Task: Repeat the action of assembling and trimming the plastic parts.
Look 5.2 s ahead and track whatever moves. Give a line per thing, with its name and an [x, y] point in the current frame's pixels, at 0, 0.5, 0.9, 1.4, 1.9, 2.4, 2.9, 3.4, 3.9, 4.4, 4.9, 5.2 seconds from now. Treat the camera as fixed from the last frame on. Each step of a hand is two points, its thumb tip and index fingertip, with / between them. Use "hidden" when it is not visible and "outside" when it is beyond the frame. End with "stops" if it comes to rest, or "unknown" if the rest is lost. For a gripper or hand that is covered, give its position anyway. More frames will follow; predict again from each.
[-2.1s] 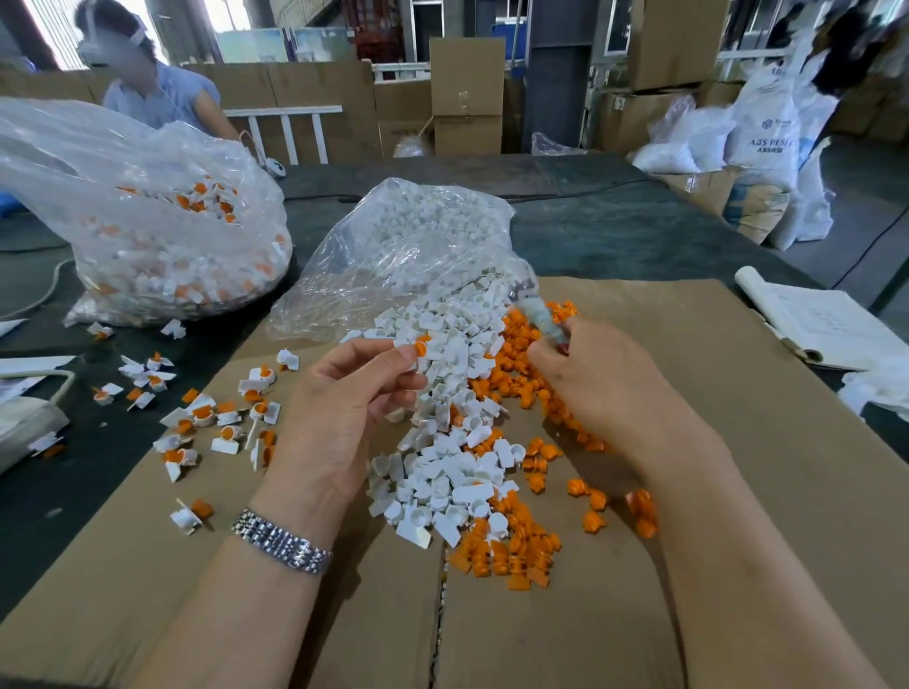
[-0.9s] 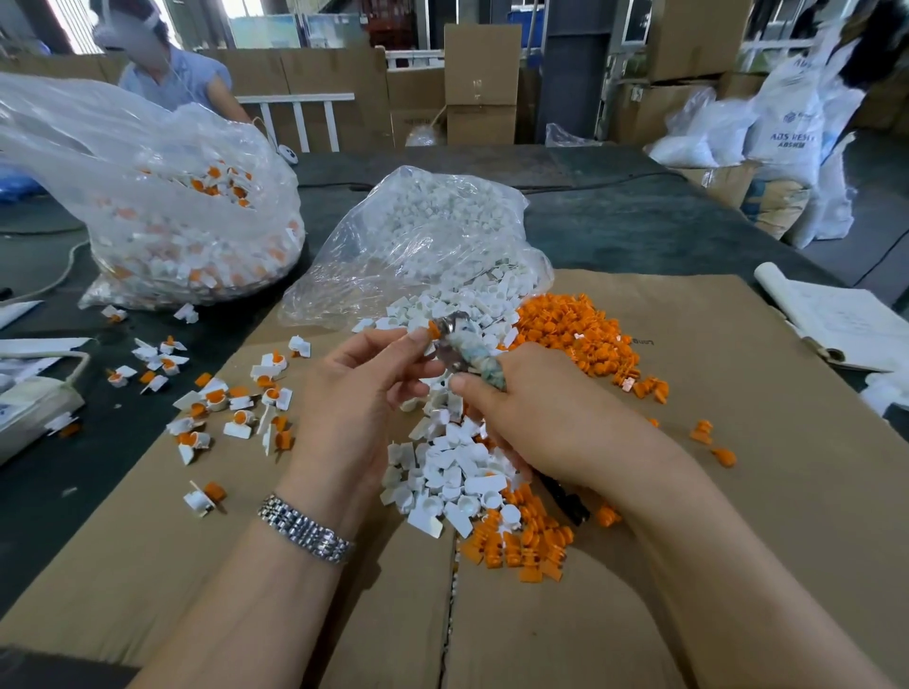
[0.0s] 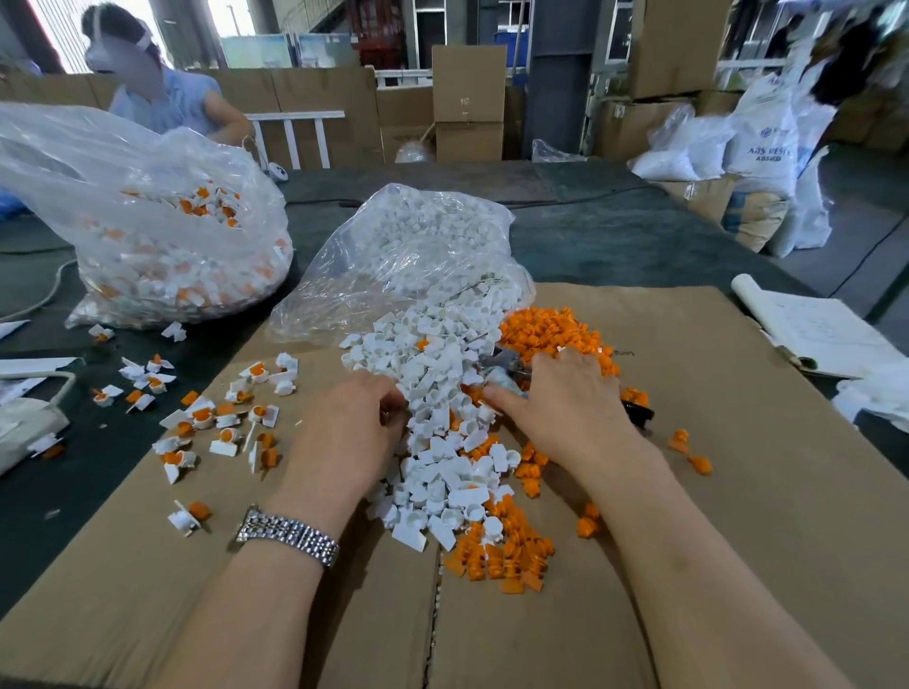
cutting pliers with taped handle: [508, 381] [546, 463] [546, 463] [546, 463] [546, 463] [546, 463] [546, 463] [546, 463] [546, 463] [546, 463] [546, 463] [513, 387]
white plastic piece: hidden [375, 386] [378, 385] [404, 374] [447, 377] [441, 369] [437, 358] [438, 370] [430, 370] [426, 368] [428, 383] [418, 365]
orange plastic cap: hidden hidden hidden [537, 347] [447, 363] [448, 361] [447, 360] [447, 364] [445, 364] [440, 371] [439, 383] [428, 366]
left hand: [397, 402]/[403, 400] [400, 375]/[404, 368] [408, 376]/[411, 371] [412, 377]/[408, 363] [442, 389]/[436, 371] [431, 373]/[432, 359] [440, 380]/[432, 360] [432, 380]/[439, 353] [428, 382]/[440, 355] [432, 378]/[436, 364] [435, 385]/[427, 380] [425, 370]/[418, 362]
right hand: [485, 383]/[537, 381] [581, 382]/[553, 377] [570, 382]/[554, 382] [536, 349]/[528, 341] [459, 356]/[457, 355] [455, 358]/[455, 361] [453, 359]/[454, 362] [451, 363]/[454, 369] [451, 377]/[445, 356] [447, 386]/[441, 364] [440, 390]/[440, 365] [486, 407]/[544, 380]

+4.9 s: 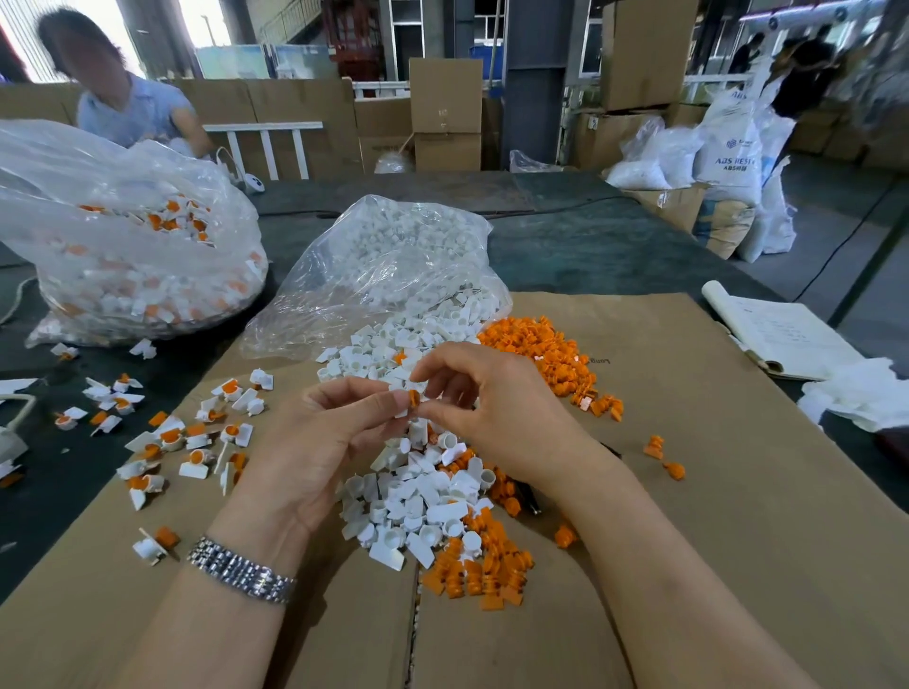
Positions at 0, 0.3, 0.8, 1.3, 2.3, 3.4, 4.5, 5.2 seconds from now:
cutting pliers with taped handle: [527, 497] [486, 401] [501, 368] [458, 390] [463, 373] [508, 428] stops
white plastic piece: [402, 399] [392, 382] [387, 375] [388, 365] [328, 361] hidden hidden hidden
orange plastic cap: [413, 399] [402, 382] [397, 374] [398, 362] [340, 359] hidden hidden hidden
orange plastic cap: hidden hidden hidden hidden hidden hidden [442, 362] [427, 389]
left hand: [409, 402]/[402, 396] [398, 387]/[391, 378] [396, 376]/[392, 374] [392, 367]/[391, 364] [324, 361]/[328, 360] [366, 402]/[367, 395] [407, 404]/[422, 380] [412, 401]/[424, 372]
right hand: [415, 406]/[414, 381] [463, 421]/[521, 392] [491, 391]/[515, 405] [433, 411]/[473, 432] [425, 381]/[473, 416] [487, 412]/[494, 396] [449, 363]/[447, 353] [429, 389]/[434, 393]

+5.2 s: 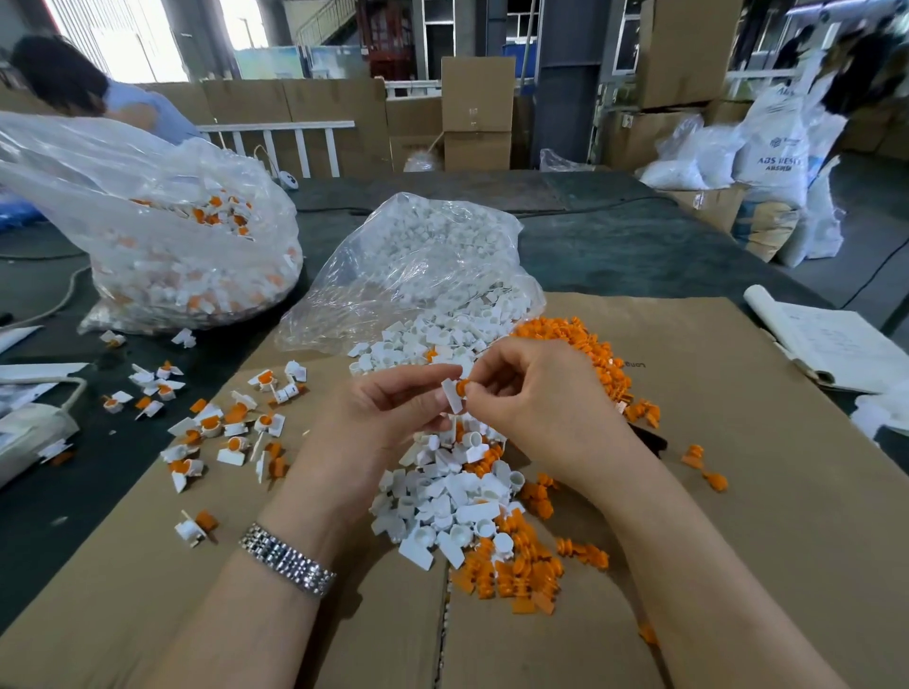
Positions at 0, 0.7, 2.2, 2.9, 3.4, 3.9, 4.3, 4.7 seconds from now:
cutting pliers with taped handle: [650, 440] hidden [520, 390] [525, 353] [468, 385] [458, 386] [463, 383] [535, 366]
white plastic piece: [452, 395] [439, 377] [421, 375] [413, 366] [407, 356] [407, 358] [407, 357] [364, 370]
orange plastic cap: [462, 386] [455, 376] [432, 378] [422, 362] [419, 356] [418, 358] [417, 353] [376, 371]
left hand: [447, 398]/[458, 370] [434, 388]/[448, 374] [427, 385]/[422, 377] [416, 365]/[418, 363] [419, 361]/[409, 362] [417, 364]/[410, 366] [405, 356]/[410, 364] [363, 359]/[366, 367]
right hand: [463, 387]/[468, 391] [457, 388]/[447, 359] [510, 393]/[553, 372] [511, 376]/[532, 411] [450, 402]/[486, 438] [429, 401]/[475, 440] [431, 396]/[482, 445] [521, 382]/[560, 389]

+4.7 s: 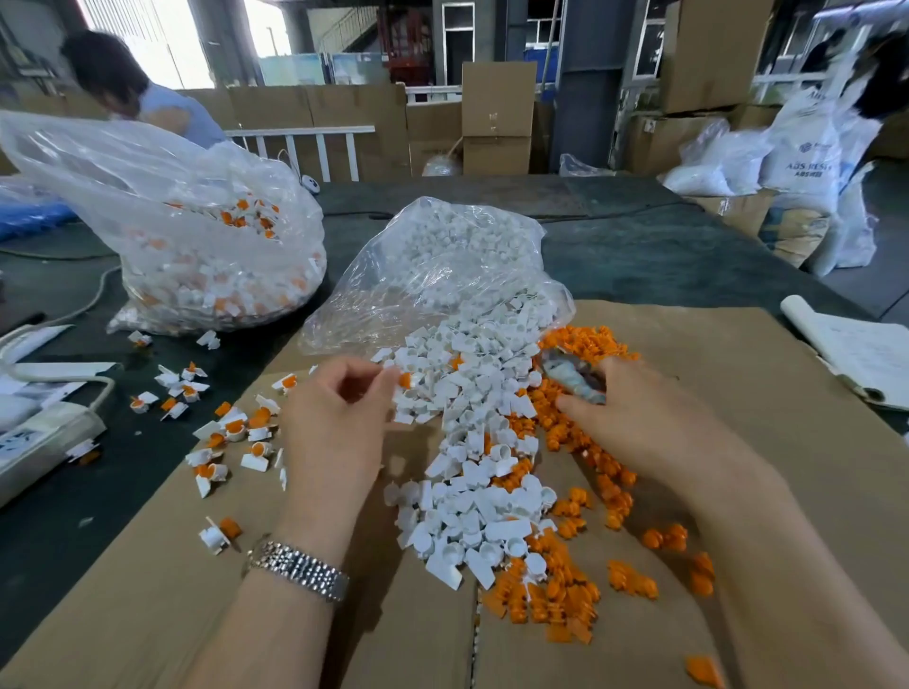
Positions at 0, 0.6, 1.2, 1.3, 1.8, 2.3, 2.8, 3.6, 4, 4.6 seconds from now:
cutting pliers with taped handle: [571, 378] [681, 446] [681, 446] [681, 446] [681, 446] [681, 446] [681, 446] [681, 446] [681, 446] [554, 386]
white plastic piece: [393, 378] [322, 438] stops
orange plastic cap: [405, 379] [326, 432] stops
white plastic piece: hidden hidden [450, 406] [464, 407] [469, 402] [470, 387] [473, 394] [463, 389] [467, 387] [461, 394]
orange plastic cap: hidden hidden hidden [524, 381] [481, 389] [484, 389] [486, 385] [478, 384] [480, 384] [471, 392]
left hand: [391, 366]/[394, 374] [449, 445]/[458, 412] [445, 409]/[453, 398] [456, 419]/[466, 408] [460, 402]/[458, 405] [462, 397]/[465, 382] [478, 407]/[472, 376] [465, 404]/[470, 379] [468, 391]/[470, 378] [472, 407]/[465, 400]
right hand: [552, 393]/[593, 401] [552, 407]/[538, 400] [530, 380]/[527, 373] [529, 381]/[515, 368] [487, 387]/[490, 386] [486, 386]/[491, 390] [482, 389]/[488, 398] [484, 392]/[468, 363] [486, 392]/[473, 362] [532, 388]/[542, 356]

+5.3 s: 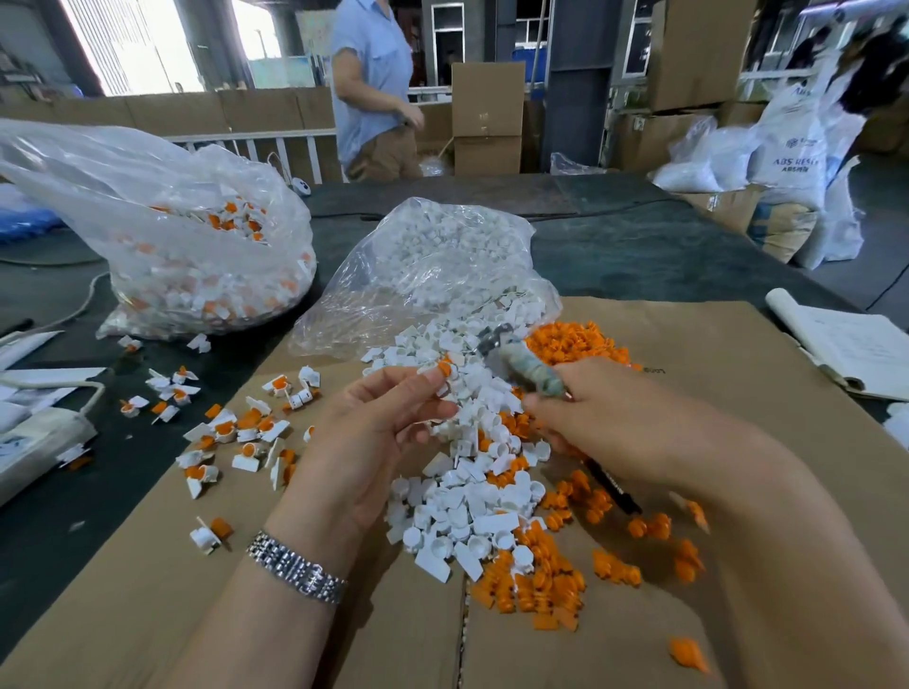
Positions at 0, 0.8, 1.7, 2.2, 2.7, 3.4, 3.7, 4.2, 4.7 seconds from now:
cutting pliers with taped handle: [537, 374] [480, 393] [547, 376] [685, 460] stops
white plastic piece: [435, 372] [429, 377] [310, 427] stops
orange plastic cap: [445, 368] [437, 368] [301, 434] stops
white plastic piece: hidden hidden hidden hidden [401, 401] [407, 401] [440, 391] [471, 393] [470, 397]
left hand: [440, 376]/[439, 376] [437, 377]/[437, 380] [427, 411]/[426, 396] [419, 404]/[425, 397] [424, 391]/[436, 371] [432, 395]/[438, 376] [434, 392]/[445, 375] [459, 404]/[466, 375] [463, 402]/[471, 379]
right hand: [521, 393]/[556, 426] [452, 413]/[489, 441] [530, 386]/[580, 379] [527, 396]/[536, 377] [516, 421]/[512, 410] [550, 410]/[513, 403] [518, 388]/[505, 385] [482, 375]/[477, 369] [477, 381]/[476, 384]

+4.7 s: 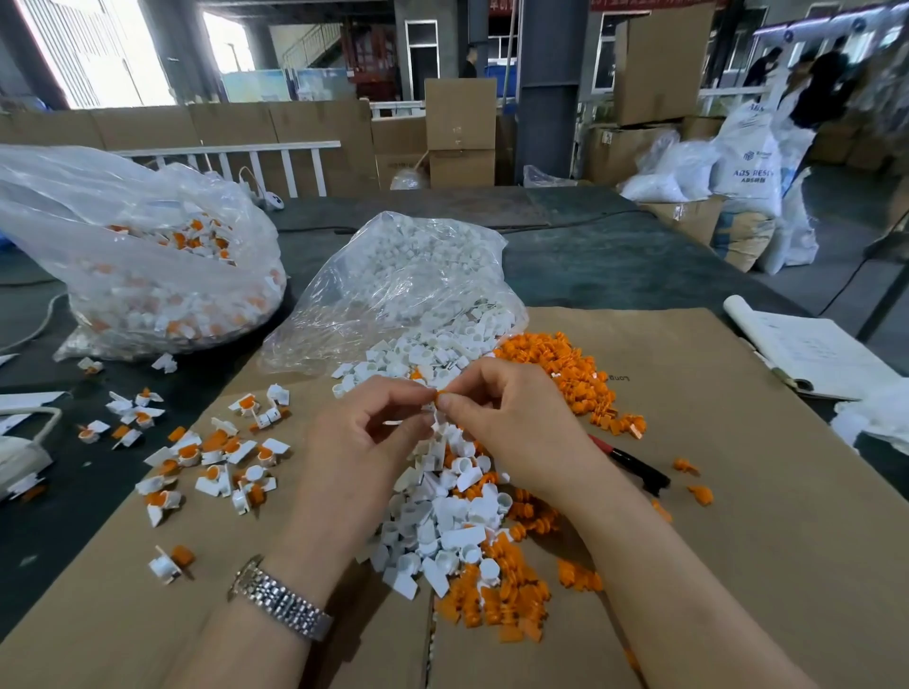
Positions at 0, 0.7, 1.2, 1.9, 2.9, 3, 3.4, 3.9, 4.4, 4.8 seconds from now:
cutting pliers with taped handle: [629, 463] [629, 463] [629, 463] [629, 463] [629, 463] [629, 463] [520, 426] [462, 401] [427, 409] [418, 409]
white plastic piece: [435, 412] [428, 406] [425, 401] [418, 396] [420, 400] [421, 402] [407, 401] [390, 380] stops
orange plastic cap: [440, 399] [439, 390] [439, 392] [434, 393] [435, 406] [433, 407] [418, 401] [402, 377] [401, 380] [394, 377]
left hand: [428, 417]/[435, 394] [423, 403]/[425, 379] [419, 406]/[433, 386] [413, 406]/[419, 389] [428, 414]/[424, 404] [425, 412]/[422, 405] [416, 405]/[408, 399] [394, 381]/[393, 379] [396, 390]/[389, 390] [380, 381]/[385, 388]
right hand: [441, 396]/[440, 399] [447, 400]/[437, 378] [445, 403]/[433, 376] [431, 410]/[436, 380] [428, 418]/[431, 392] [428, 421]/[432, 385] [515, 443]/[554, 438] [461, 431]/[487, 446] [401, 420]/[455, 458] [389, 408]/[446, 453]

